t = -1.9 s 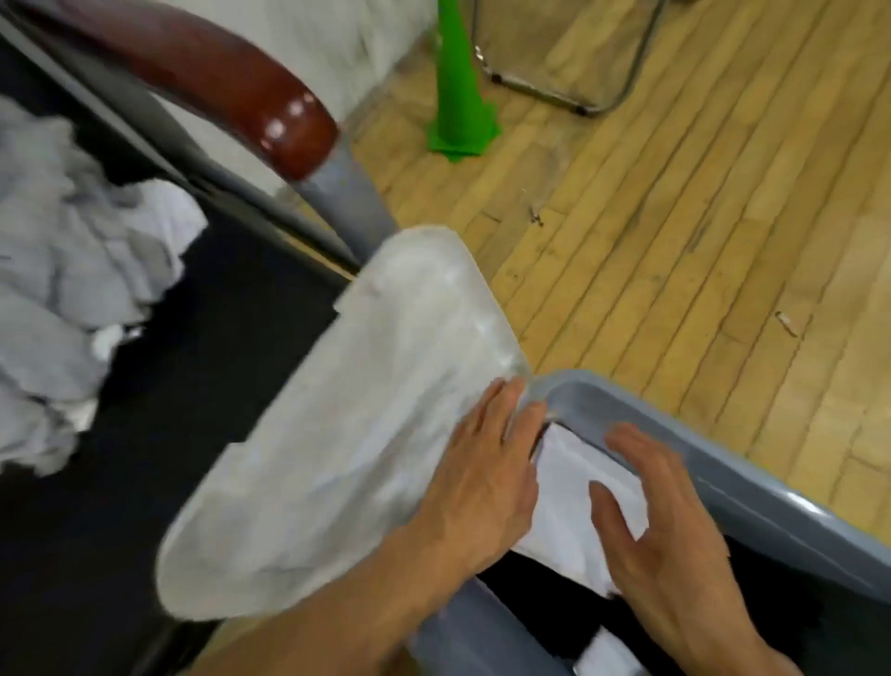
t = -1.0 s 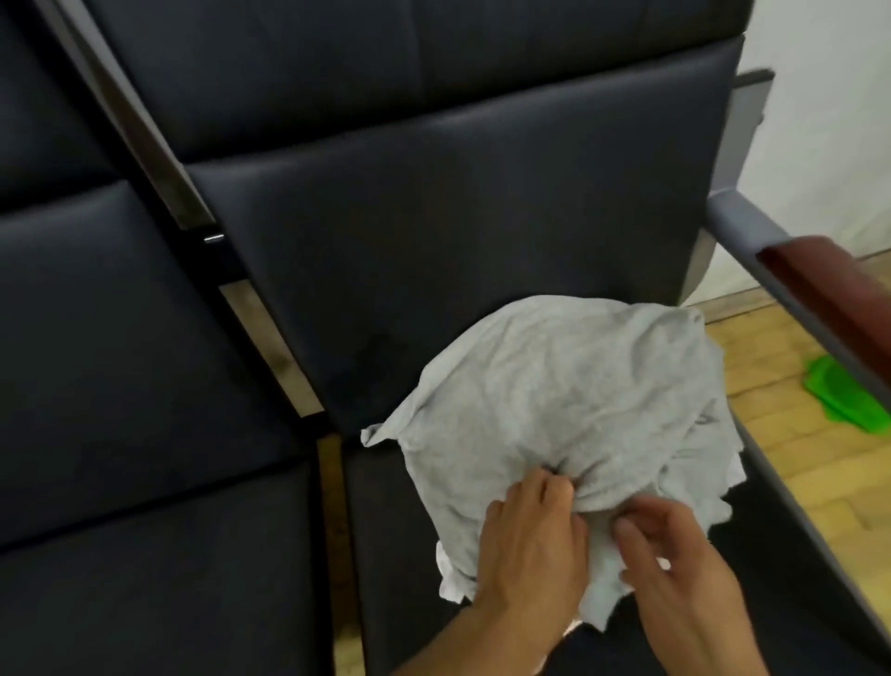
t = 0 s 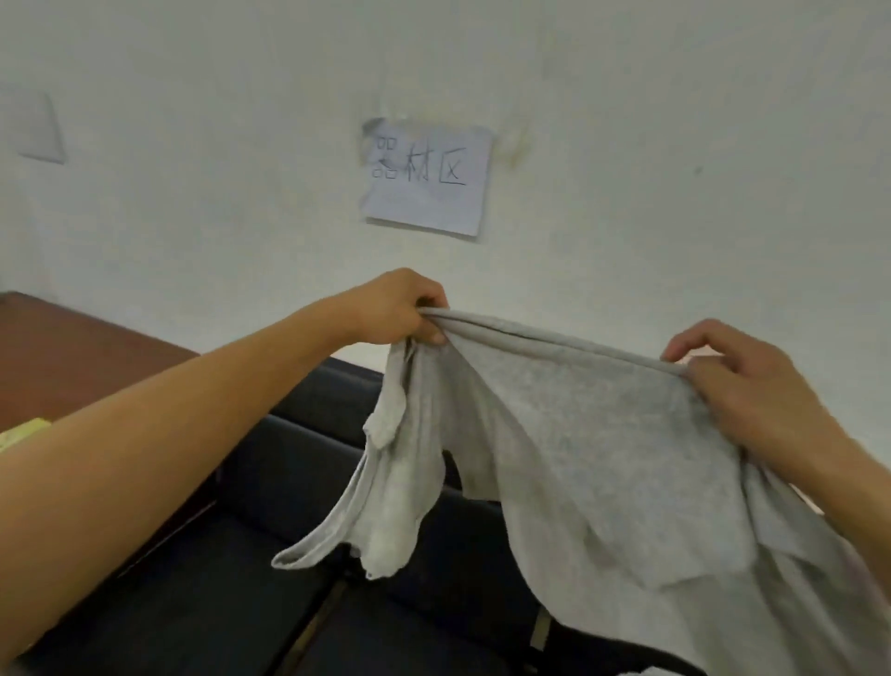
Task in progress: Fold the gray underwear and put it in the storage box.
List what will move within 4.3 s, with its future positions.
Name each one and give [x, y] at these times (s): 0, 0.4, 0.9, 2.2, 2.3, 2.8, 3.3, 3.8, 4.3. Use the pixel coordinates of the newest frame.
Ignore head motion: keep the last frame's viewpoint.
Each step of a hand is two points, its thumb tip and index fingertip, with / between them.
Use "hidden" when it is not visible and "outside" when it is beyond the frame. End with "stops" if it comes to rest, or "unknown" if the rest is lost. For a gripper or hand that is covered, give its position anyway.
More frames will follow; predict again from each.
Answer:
gray sleeveless undershirt: [592, 467] [450, 427] [343, 400] [429, 367] [438, 382] [427, 391] [447, 427] [440, 447] [390, 433]
left hand: [441, 342]/[444, 330] [260, 316]/[253, 315] [343, 209]/[375, 216] [349, 285]/[356, 284] [343, 272]/[348, 270] [346, 246]/[352, 248] [355, 260]/[367, 263] [335, 317]/[343, 309] [261, 285]/[277, 283]
right hand: [690, 370]/[662, 373] [454, 300]/[474, 302] [274, 256]/[286, 270] [503, 234]/[496, 234] [502, 253]/[511, 265] [568, 349]/[565, 345] [601, 345]/[589, 338] [579, 341]/[571, 333] [533, 339]/[537, 324]

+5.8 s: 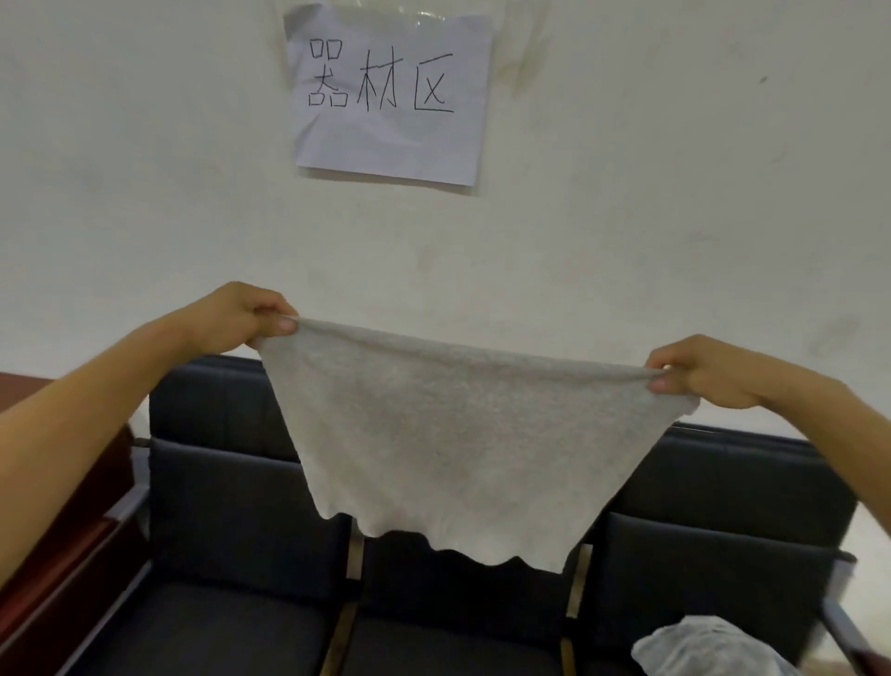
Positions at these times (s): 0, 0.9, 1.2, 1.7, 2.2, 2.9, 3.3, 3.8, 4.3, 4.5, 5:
gray sleeveless undershirt: [466, 439] [432, 639] [452, 627] outside outside outside outside outside outside outside outside
left hand: [294, 326]/[301, 332] [315, 551]/[310, 553] [358, 536]/[358, 540] outside outside [368, 655]/[362, 661] outside outside outside outside outside
right hand: [646, 385]/[653, 395] [593, 608]/[583, 615] [609, 592]/[603, 589] outside outside outside outside outside outside outside outside

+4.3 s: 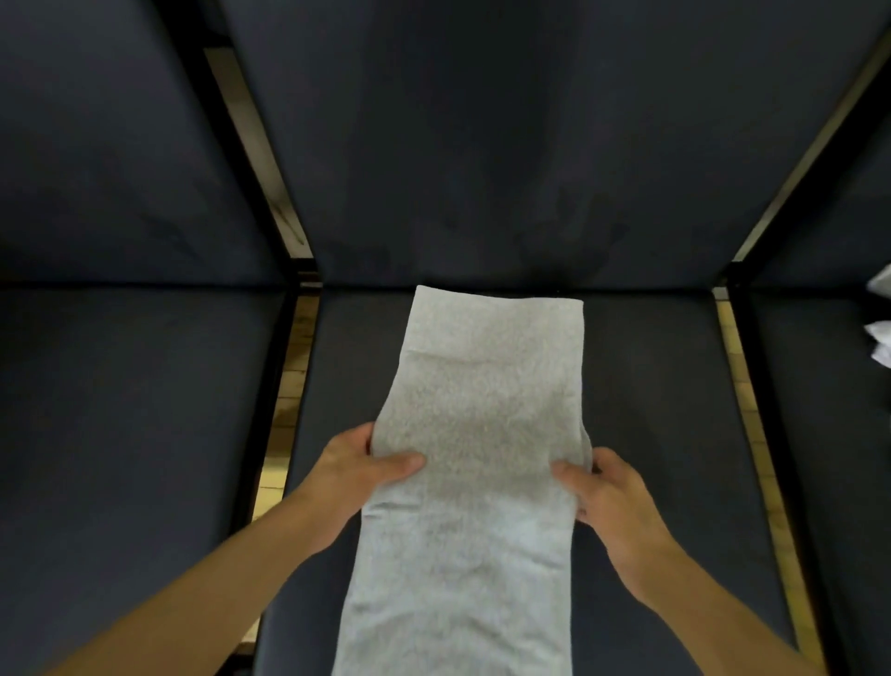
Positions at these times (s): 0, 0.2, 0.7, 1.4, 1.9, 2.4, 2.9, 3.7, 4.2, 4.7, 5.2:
gray sleeveless undershirt: [477, 488] [471, 522] hidden hidden hidden hidden hidden hidden outside outside outside
left hand: [427, 466]/[419, 440] [430, 491]/[418, 451] unknown
right hand: [547, 465]/[551, 465] [534, 522]/[537, 490] unknown

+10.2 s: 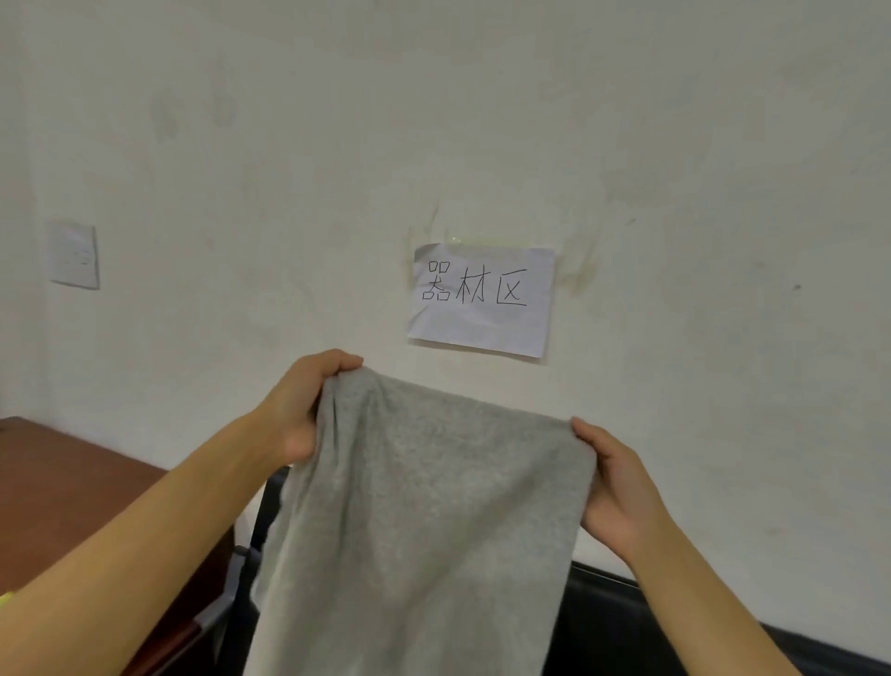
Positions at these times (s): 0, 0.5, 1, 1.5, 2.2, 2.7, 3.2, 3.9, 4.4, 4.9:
gray sleeveless undershirt with label: [425, 530] [411, 539] [349, 573] [296, 609] outside outside hidden outside outside outside
left hand: [365, 363]/[369, 375] [310, 415]/[317, 420] [207, 443]/[223, 428] [189, 410]/[200, 414] [226, 490]/[234, 503] outside outside [439, 633]/[441, 641] outside outside

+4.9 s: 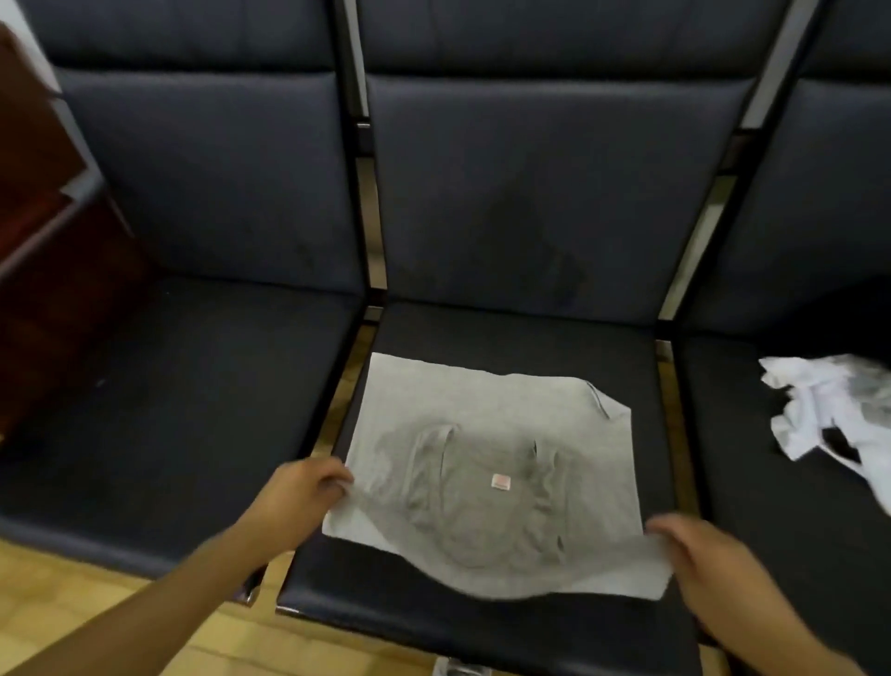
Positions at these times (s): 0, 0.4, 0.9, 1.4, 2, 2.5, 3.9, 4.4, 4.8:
gray sleeveless undershirt with label: [494, 477] [492, 427] [491, 418] [492, 422] [494, 422] [498, 427] [581, 147] hidden hidden
left hand: [339, 484]/[354, 487] [382, 363]/[381, 367] [390, 361]/[389, 365] [390, 357]/[389, 360] [388, 350]/[386, 354] [477, 443]/[460, 418] [464, 4]/[450, 35] unknown
right hand: [654, 547]/[629, 532] [608, 380]/[606, 389] [608, 392]/[599, 396] [603, 384]/[604, 376] [614, 387]/[613, 377] [538, 428]/[520, 400] [767, 43]/[731, 61] unknown

